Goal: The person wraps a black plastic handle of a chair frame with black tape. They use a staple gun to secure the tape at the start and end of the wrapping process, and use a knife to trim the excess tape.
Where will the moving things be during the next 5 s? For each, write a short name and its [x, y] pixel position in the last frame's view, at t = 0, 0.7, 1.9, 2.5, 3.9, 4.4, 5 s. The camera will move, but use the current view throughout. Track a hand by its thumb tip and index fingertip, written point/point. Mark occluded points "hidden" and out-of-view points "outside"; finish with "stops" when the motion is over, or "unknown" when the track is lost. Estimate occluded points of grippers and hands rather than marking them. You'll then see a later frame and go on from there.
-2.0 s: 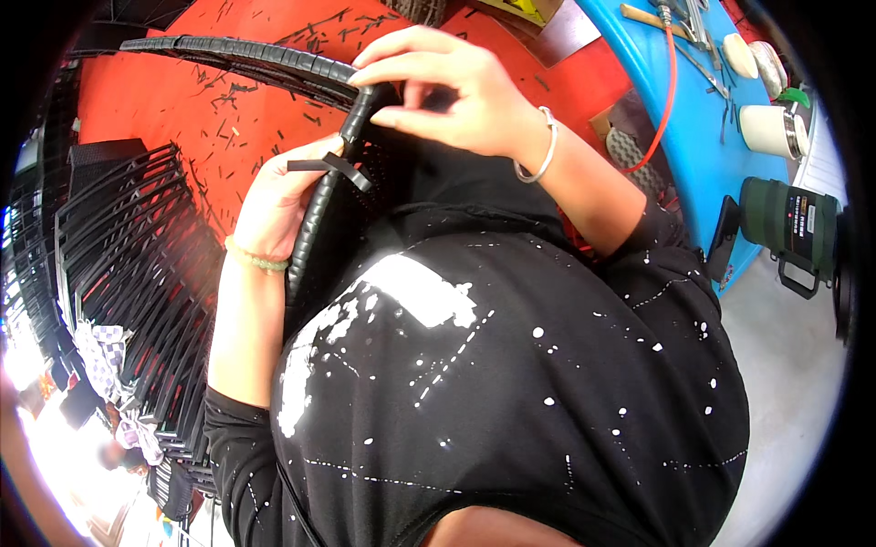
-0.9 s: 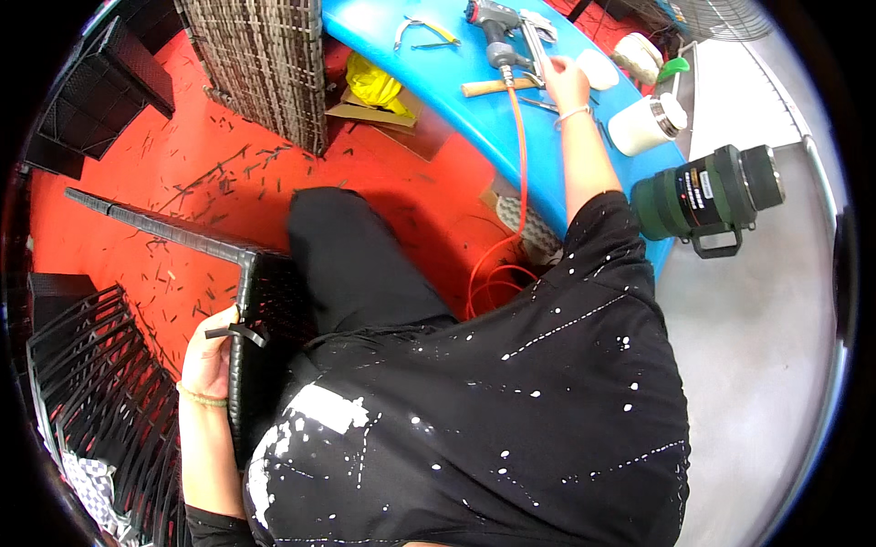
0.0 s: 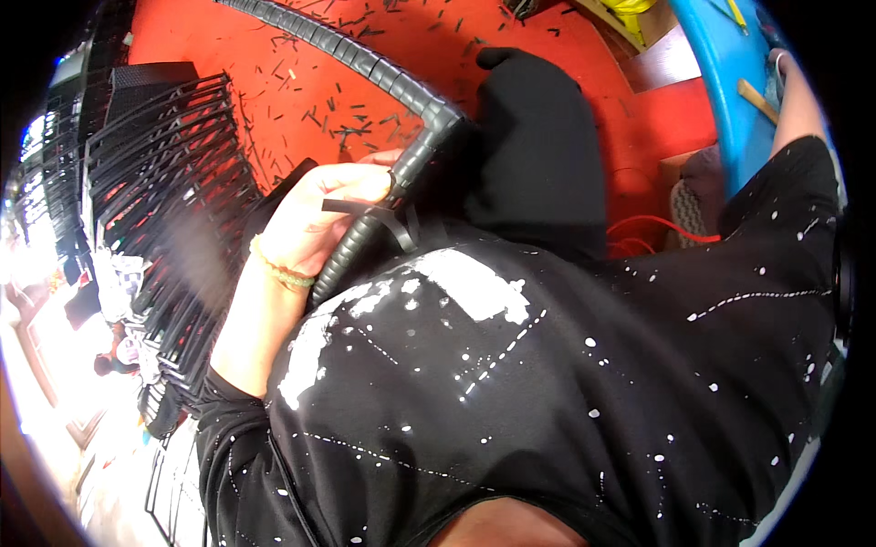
black woven chair frame: [418, 157] [382, 71] [371, 106] [372, 114] [384, 68] [408, 82] [366, 68]
grey pneumatic staple gun: [773, 62] [677, 69] [497, 145] [499, 139] [688, 47] [742, 81] [711, 6]
black plastic wrapping strip: [376, 213] [383, 104] [365, 88] [367, 91] [373, 100] [372, 114] [372, 114]
left hand: [374, 181]/[404, 173] [379, 93]/[409, 85] [355, 81]/[383, 72] [355, 83]/[384, 77] [369, 100]/[380, 83] [374, 157]/[351, 117] [366, 180]/[352, 133]
right hand: [755, 42]/[772, 56] [662, 125]/[678, 107] [555, 131]/[501, 95] [575, 123]/[507, 92] [668, 92]/[681, 70] [762, 73]/[748, 70] [707, 5]/[713, 2]

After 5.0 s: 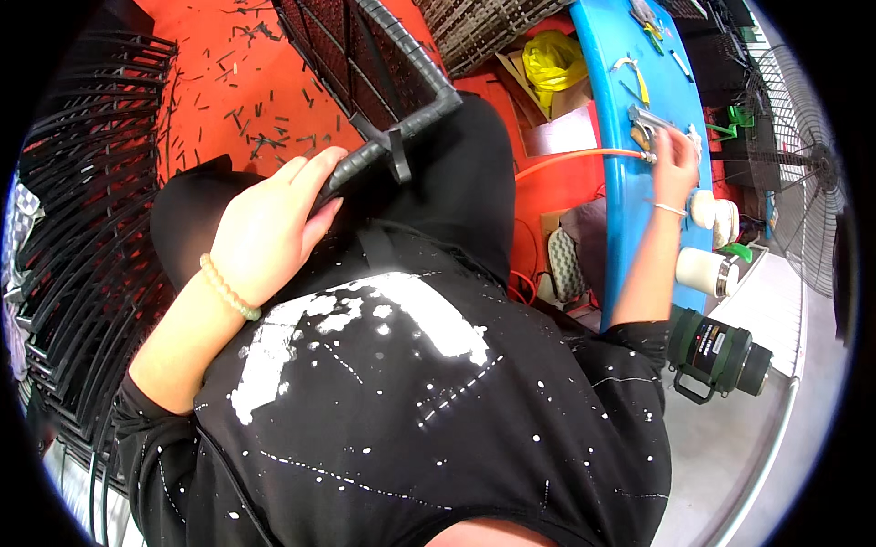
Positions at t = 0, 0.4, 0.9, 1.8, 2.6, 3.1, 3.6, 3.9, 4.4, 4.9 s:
black woven chair frame: [383, 96] [355, 84] [333, 140] [318, 185] [328, 187] [319, 177] [379, 135] [369, 148] [360, 154] [364, 145]
grey pneumatic staple gun: [660, 137] [673, 155] stops
black plastic wrapping strip: [391, 146] [391, 146] [391, 146] [284, 174] [301, 177] [300, 173] [413, 191] [418, 203] [428, 218] [403, 198]
left hand: [329, 207]/[338, 153] [316, 197]/[327, 143] [235, 163]/[235, 121] [300, 241]/[296, 194] [299, 235]/[307, 199] [199, 135]/[191, 110] [273, 212]/[254, 214] [281, 242]/[252, 230] [276, 257]/[253, 231] [268, 237]/[259, 209]
right hand: [658, 136]/[664, 134] [419, 135]/[411, 103] [339, 195]/[351, 165] [341, 212]/[296, 158] [334, 206]/[311, 172] [312, 204]/[313, 168] [425, 206]/[409, 171] [431, 213]/[404, 176] [445, 217]/[414, 187] [418, 222]/[394, 185]

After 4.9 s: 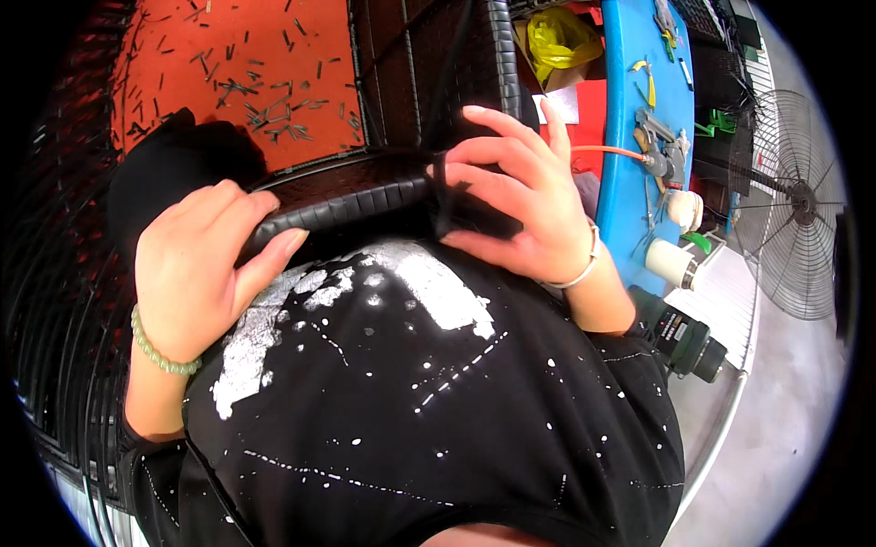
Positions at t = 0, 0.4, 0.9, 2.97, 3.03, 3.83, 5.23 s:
black woven chair frame: [411, 130] [444, 112] [453, 102] [474, 111] [473, 112] [461, 81] [405, 113]
black plastic wrapping strip: [441, 191] [442, 217] [436, 197] [446, 196] [444, 197] [445, 178] [459, 164]
left hand: [279, 238]/[267, 204] [395, 258]/[420, 212] [388, 268]/[406, 260] [422, 176]/[471, 162] [426, 177]/[473, 165] [430, 153]/[442, 139] [427, 269]/[439, 249]
right hand: [458, 221]/[444, 182] [462, 229]/[463, 226] [456, 195]/[476, 188] [453, 200]/[454, 184] [452, 198]/[454, 186] [470, 181]/[481, 156] [470, 155]/[463, 139]

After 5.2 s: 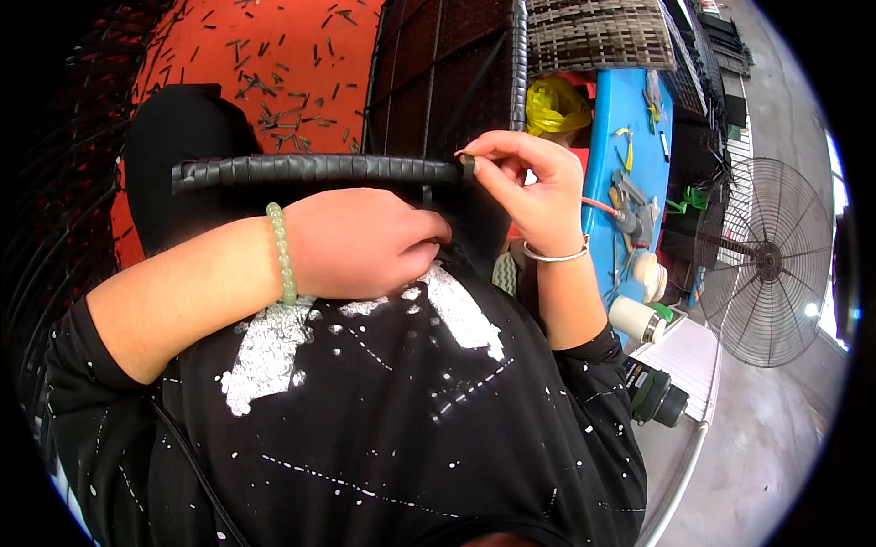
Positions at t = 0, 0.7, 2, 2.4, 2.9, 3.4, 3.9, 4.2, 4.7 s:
black woven chair frame: [431, 116] [431, 114] [478, 111] [475, 118] [472, 110] [461, 99] [451, 94] [445, 88] [456, 93]
black plastic wrapping strip: [465, 167] [461, 164] [441, 180] [444, 182] [443, 183] [447, 181] [451, 181] stops
left hand: [421, 254]/[432, 243] [421, 252]/[438, 239] [444, 153]/[459, 148] [434, 158]/[444, 151] [424, 171]/[445, 158] [427, 166]/[446, 158] [418, 177]/[425, 153] [422, 187]/[435, 166] [428, 185]/[442, 178]
right hand: [475, 163]/[473, 148] [476, 162]/[465, 149] [422, 242]/[433, 242] [446, 200]/[455, 187] [443, 192]/[445, 186] [454, 188]/[466, 157] [466, 185]/[461, 158] [471, 181]/[465, 167] [466, 172]/[457, 160]

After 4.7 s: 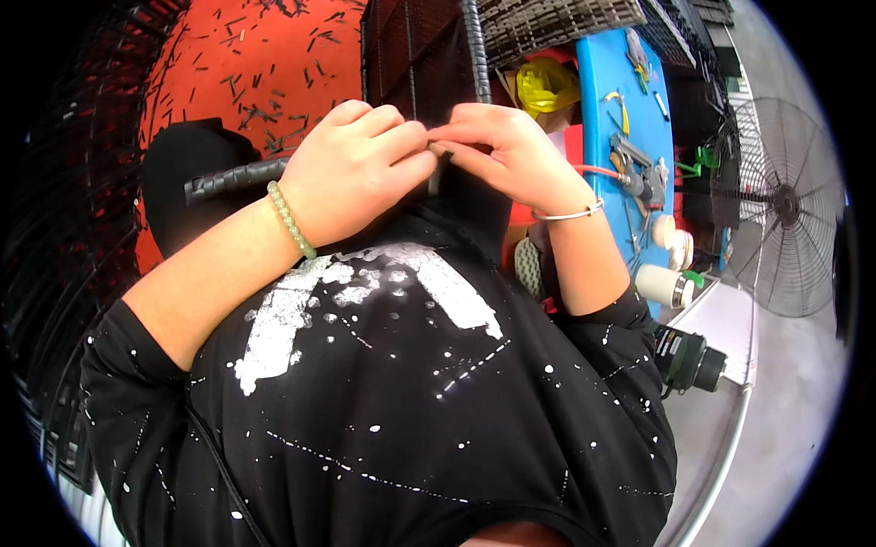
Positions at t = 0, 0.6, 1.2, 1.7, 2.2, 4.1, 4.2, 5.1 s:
black woven chair frame: [418, 82] [436, 94] [417, 92] [401, 87] [396, 80] [405, 81] [404, 82] [454, 101]
black plastic wrapping strip: [437, 159] [422, 181] [423, 177] [423, 179] [427, 174] [432, 171] [430, 172] [414, 164]
left hand: [410, 168]/[420, 159] [390, 193]/[407, 185] [380, 199]/[407, 184] [387, 180]/[397, 145] [394, 182]/[403, 145] [392, 180]/[395, 151] [391, 178]/[394, 151] [401, 167]/[425, 150]
right hand: [443, 151]/[434, 142] [432, 180]/[414, 167] [435, 179]/[427, 168] [435, 182]/[433, 168] [436, 183]/[437, 170] [435, 173]/[453, 145] [438, 172]/[454, 143] [415, 171]/[446, 149]

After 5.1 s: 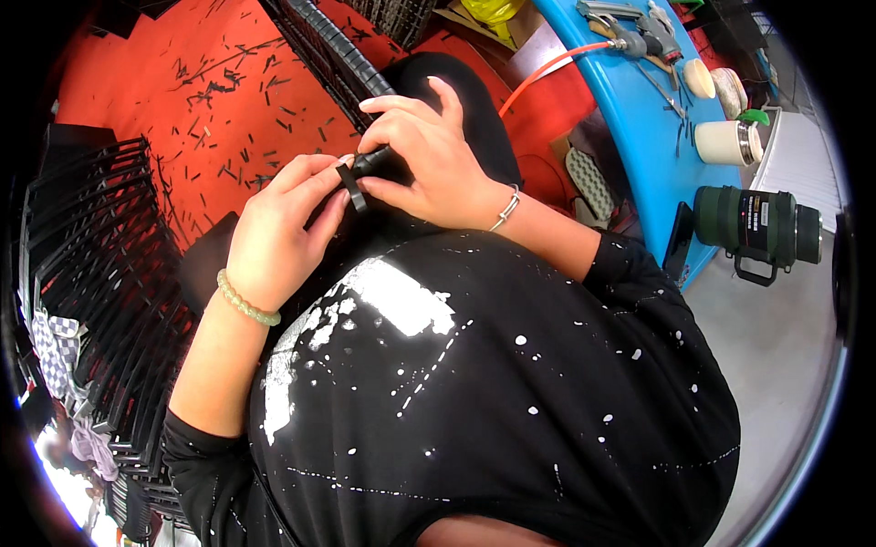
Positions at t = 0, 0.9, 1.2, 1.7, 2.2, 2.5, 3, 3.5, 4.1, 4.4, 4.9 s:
black woven chair frame: [349, 103] [362, 155] [362, 155] [292, 101] [303, 127] [303, 132] [296, 139] [297, 141] [292, 147] [280, 124] [299, 117]
black plastic wrapping strip: [352, 185] [329, 175] [327, 153] [334, 141] [354, 172] [363, 161] [359, 149] [355, 150] [355, 164] [335, 170] [334, 154]
left hand: [341, 197]/[350, 168] [308, 173]/[312, 152] [315, 136]/[324, 131] [334, 177]/[321, 151] [371, 227]/[356, 190] [379, 242]/[366, 179] [365, 251]/[359, 201] [367, 251]/[363, 211] [350, 259]/[351, 230] [309, 207]/[313, 184] [320, 181]/[323, 160]
right hand: [366, 184]/[370, 152] [390, 191]/[388, 181] [361, 167]/[340, 161] [356, 149]/[337, 140] [362, 158]/[342, 153] [372, 152]/[356, 143] [361, 146]/[349, 138] [356, 143]/[346, 138] [360, 154]/[348, 152] [355, 155]/[342, 151] [349, 153]/[334, 143]

